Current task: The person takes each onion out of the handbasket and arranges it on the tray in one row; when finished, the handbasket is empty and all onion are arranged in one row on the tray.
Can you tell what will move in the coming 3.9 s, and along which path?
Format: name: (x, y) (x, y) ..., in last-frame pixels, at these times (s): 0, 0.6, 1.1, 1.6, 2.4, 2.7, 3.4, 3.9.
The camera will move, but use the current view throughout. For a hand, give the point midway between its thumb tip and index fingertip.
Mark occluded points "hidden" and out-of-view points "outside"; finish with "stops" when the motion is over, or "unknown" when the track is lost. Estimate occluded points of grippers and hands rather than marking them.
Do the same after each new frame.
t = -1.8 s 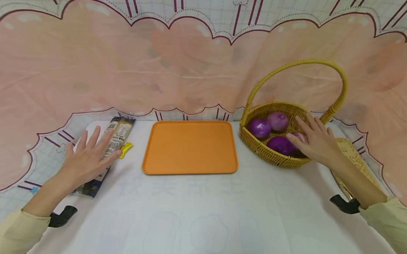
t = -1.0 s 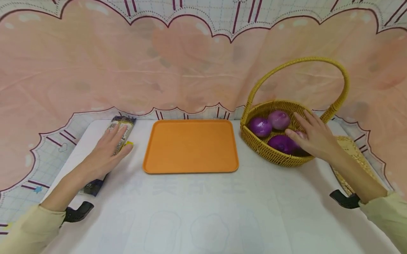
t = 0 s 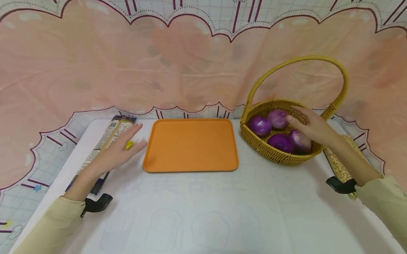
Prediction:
left hand: (140, 133) (147, 139) (150, 142) (151, 143) unknown
right hand: (285, 112) (272, 108) (261, 105) (258, 103) (255, 111) (253, 116) (250, 119) (248, 124)

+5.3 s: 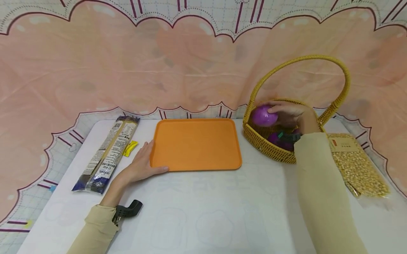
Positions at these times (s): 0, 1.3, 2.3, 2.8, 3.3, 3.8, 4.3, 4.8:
dark purple onion: (265, 116) (269, 106) (255, 128) (239, 135) (218, 135) (193, 121) (171, 116) (165, 119)
right hand: (255, 109) (267, 98) (251, 120) (234, 127) (212, 128) (185, 117) (164, 113) (158, 116)

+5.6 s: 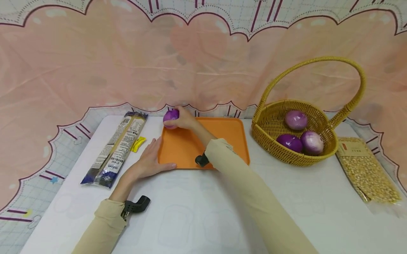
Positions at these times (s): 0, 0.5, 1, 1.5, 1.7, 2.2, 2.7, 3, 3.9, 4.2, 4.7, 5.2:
right hand: (166, 115) (165, 116) (166, 117) (167, 116) (171, 113) (198, 116) (225, 127) (234, 126) (275, 111) (282, 104) (288, 102) (290, 106)

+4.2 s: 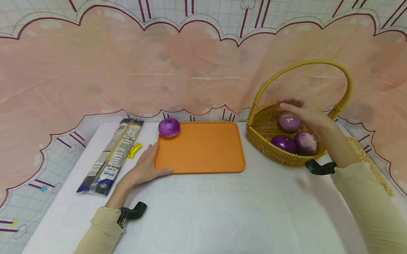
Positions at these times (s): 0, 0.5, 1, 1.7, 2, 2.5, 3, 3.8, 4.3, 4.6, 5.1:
pale purple onion: (289, 121) (289, 121) (289, 121) (288, 121) (284, 121) (282, 120) (281, 119) (282, 114) (283, 108) (286, 101) (280, 100)
right hand: (274, 104) (279, 103) (281, 106) (279, 113) (275, 115) (269, 114) (269, 112) (272, 105) (271, 98) (273, 90) (267, 90)

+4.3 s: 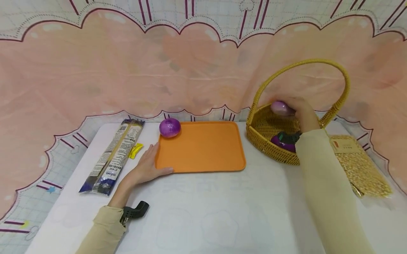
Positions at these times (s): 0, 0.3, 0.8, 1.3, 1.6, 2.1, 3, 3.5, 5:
pale purple onion: (282, 108) (285, 101) (280, 101) (278, 107) (278, 119) (267, 130) (234, 135) (219, 129) (195, 120)
right hand: (271, 98) (273, 91) (267, 91) (268, 95) (269, 108) (255, 120) (222, 126) (207, 121) (187, 115)

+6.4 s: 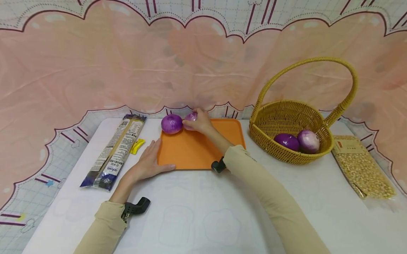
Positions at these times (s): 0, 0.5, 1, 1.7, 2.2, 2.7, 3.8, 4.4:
right hand: (184, 117) (184, 117) (184, 117) (184, 118) (183, 117) (183, 117) (183, 116) (193, 108)

